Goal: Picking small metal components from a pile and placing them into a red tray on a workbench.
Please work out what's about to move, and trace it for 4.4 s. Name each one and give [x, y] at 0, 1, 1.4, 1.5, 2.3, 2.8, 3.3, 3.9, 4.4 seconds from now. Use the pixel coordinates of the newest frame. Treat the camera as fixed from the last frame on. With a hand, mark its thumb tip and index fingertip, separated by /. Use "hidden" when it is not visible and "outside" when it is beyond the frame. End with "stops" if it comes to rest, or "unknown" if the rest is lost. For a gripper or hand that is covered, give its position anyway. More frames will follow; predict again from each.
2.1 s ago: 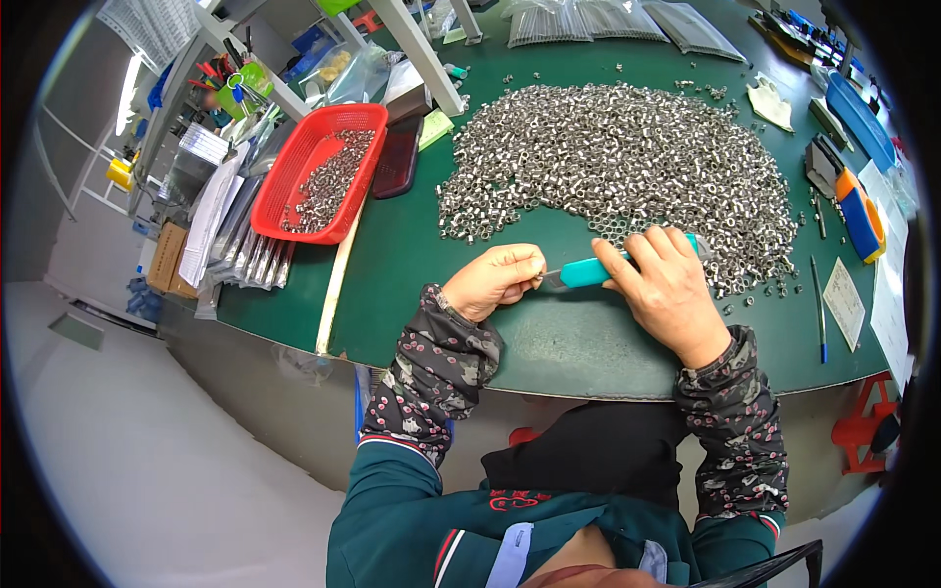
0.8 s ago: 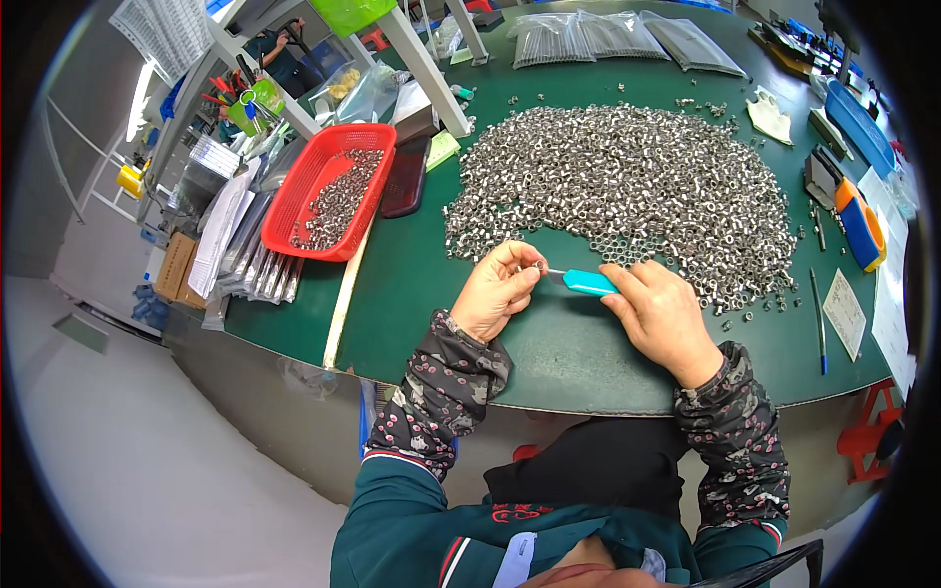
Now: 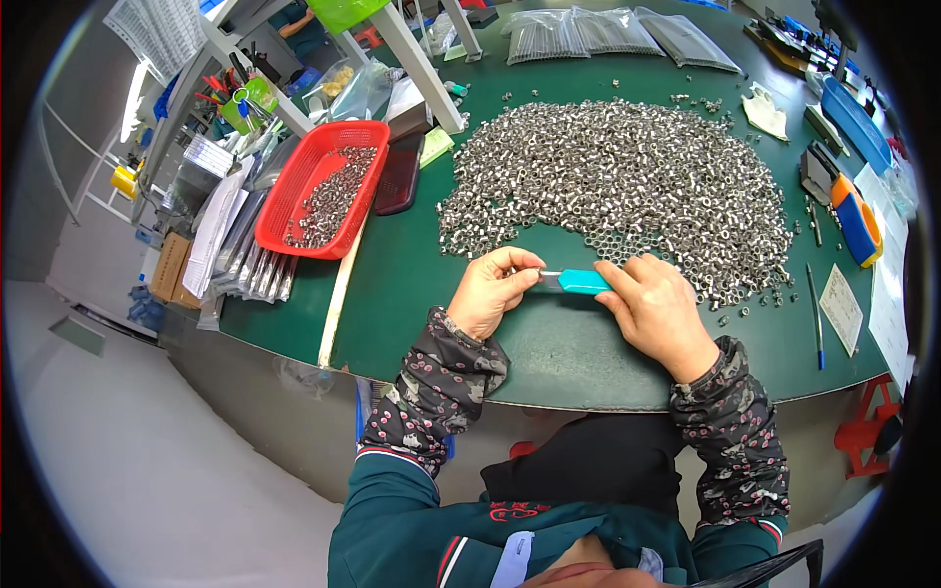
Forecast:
teal utility knife: [594, 282] [607, 271] [601, 283] [601, 282] [599, 279] [597, 279] [608, 259] [637, 232] [642, 229]
left hand: [533, 274]/[537, 264] [525, 266]/[535, 264] [518, 257]/[530, 253] [517, 257]/[531, 252] [520, 258]/[532, 254] [533, 268]/[537, 253] [534, 268]/[538, 252] [529, 264]/[533, 257] [570, 258]/[581, 257]
right hand: [603, 301]/[604, 273] [616, 289]/[616, 256] [614, 298]/[610, 263] [613, 298]/[609, 262] [607, 296]/[606, 261] [606, 296]/[607, 268] [612, 287]/[616, 252] [641, 252]/[649, 223] [643, 249]/[654, 220]

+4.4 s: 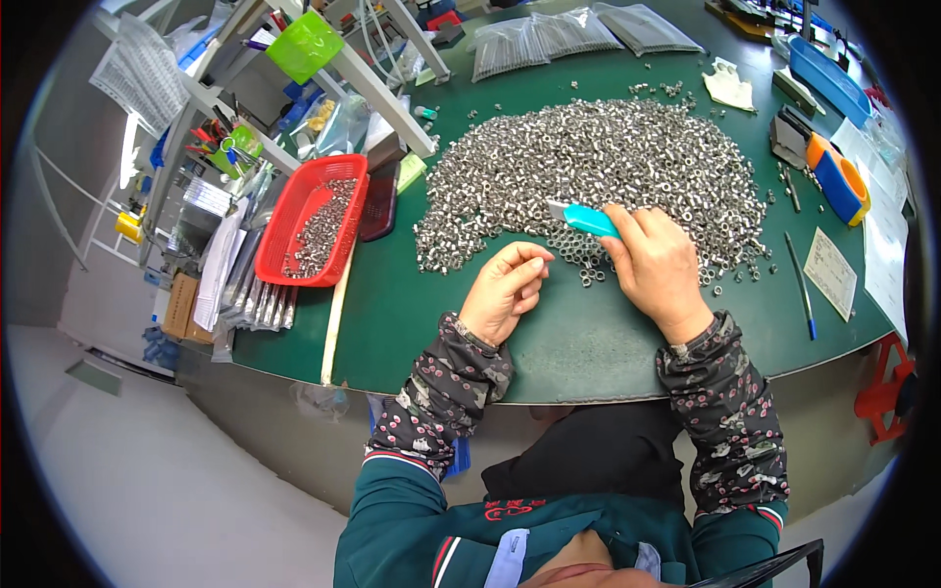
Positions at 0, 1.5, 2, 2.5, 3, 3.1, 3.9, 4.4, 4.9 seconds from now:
teal utility knife: [600, 223] [581, 246] [601, 219] [594, 232] [574, 264] [570, 271] [566, 275] stops
small metal ring: hidden hidden [584, 280] [547, 262] [499, 261] [500, 262] [509, 267] stops
left hand: [536, 260]/[547, 258] [518, 274]/[504, 245] [583, 290]/[572, 286] [545, 263]/[547, 266] [486, 263]/[494, 264] [488, 262]/[494, 262] [503, 269]/[511, 257] [504, 271]/[508, 262] [504, 268]/[511, 265]
right hand: [604, 242]/[611, 213] [587, 269]/[588, 242] [609, 234]/[610, 205] [603, 248]/[602, 218] [585, 278]/[580, 249] [581, 286]/[577, 257] [576, 292]/[577, 264] stops

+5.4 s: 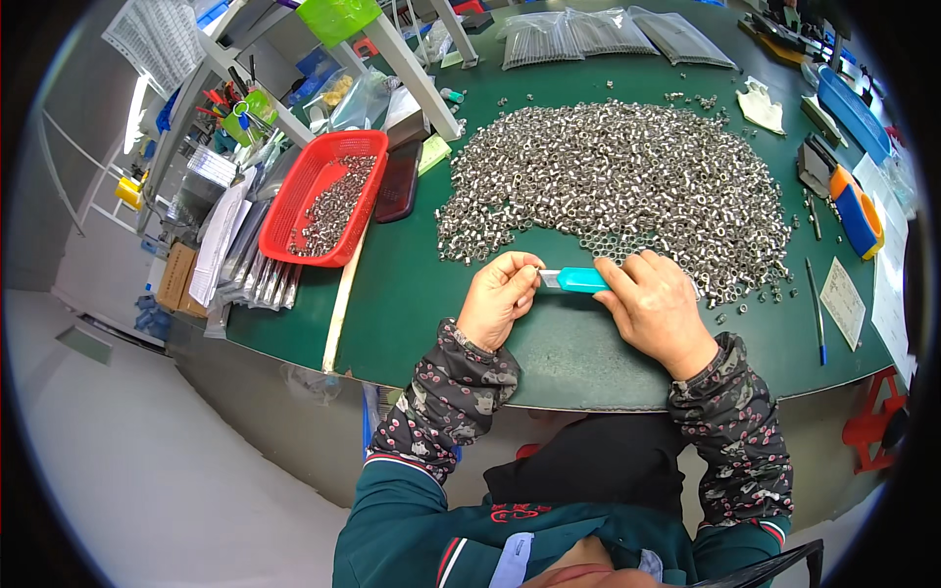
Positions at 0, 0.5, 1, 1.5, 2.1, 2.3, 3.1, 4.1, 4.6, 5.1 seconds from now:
small metal ring: [538, 272] [539, 271] [538, 273] [536, 278] [541, 295] [543, 298] [532, 269] [538, 279] [540, 281] [533, 269]
left hand: [530, 268]/[539, 266] [530, 266]/[539, 267] [530, 263]/[537, 272] [529, 263]/[536, 278] [537, 282]/[539, 298] [541, 287]/[541, 303] [524, 271]/[529, 263] [529, 278]/[536, 271] [530, 278]/[537, 274] [521, 265]/[532, 268]
right hand: [601, 299]/[604, 269] [601, 299]/[604, 268] [601, 298]/[604, 267] [602, 300]/[602, 267] [611, 303]/[599, 264] [624, 291]/[608, 267] [605, 301]/[605, 265] [603, 300]/[603, 271] [605, 299]/[603, 264] [619, 288]/[616, 255]

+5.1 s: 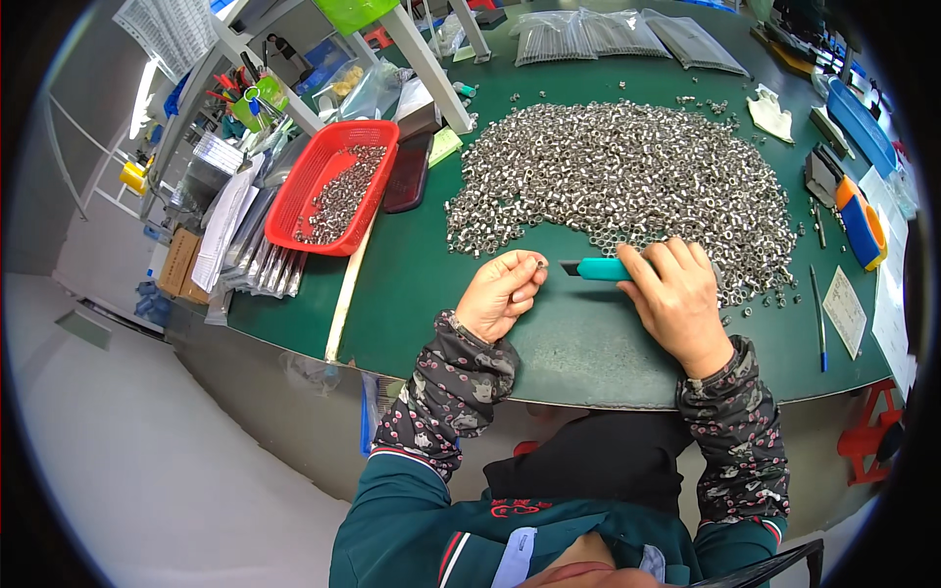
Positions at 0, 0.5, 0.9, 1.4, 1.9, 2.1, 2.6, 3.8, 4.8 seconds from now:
right hand: [626, 286]/[625, 252] [624, 294]/[623, 261] [619, 296]/[617, 262] [613, 299]/[617, 271] [610, 299]/[611, 273] [607, 299]/[617, 279] [608, 301]/[612, 273] [614, 291]/[622, 258] [618, 284]/[628, 251]

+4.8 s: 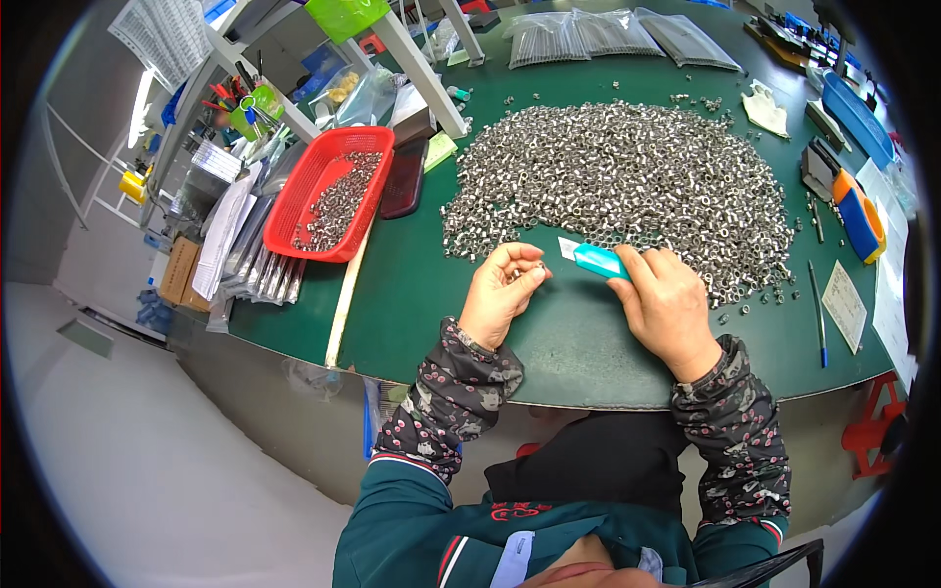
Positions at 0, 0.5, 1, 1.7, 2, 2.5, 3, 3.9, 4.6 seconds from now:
teal utility knife: [609, 263] [600, 284] [615, 259] [642, 230] [632, 241] [602, 277] stops
small metal ring: hidden hidden hidden hidden [568, 256] [541, 259] [546, 263] [547, 266] [544, 272]
left hand: [538, 270]/[537, 262] [543, 278]/[535, 264] [534, 270]/[528, 262] [596, 264]/[593, 256] [565, 257]/[563, 257] [528, 255]/[538, 252] [535, 257]/[546, 255] [536, 255]/[545, 263] [536, 259]/[544, 271]
right hand: [614, 286]/[623, 253] [604, 299]/[616, 286] [621, 277]/[628, 254] [644, 248]/[657, 221] [637, 261]/[648, 233] [607, 294]/[614, 271] [604, 297]/[613, 278] [607, 299]/[608, 267] [609, 300]/[608, 266]

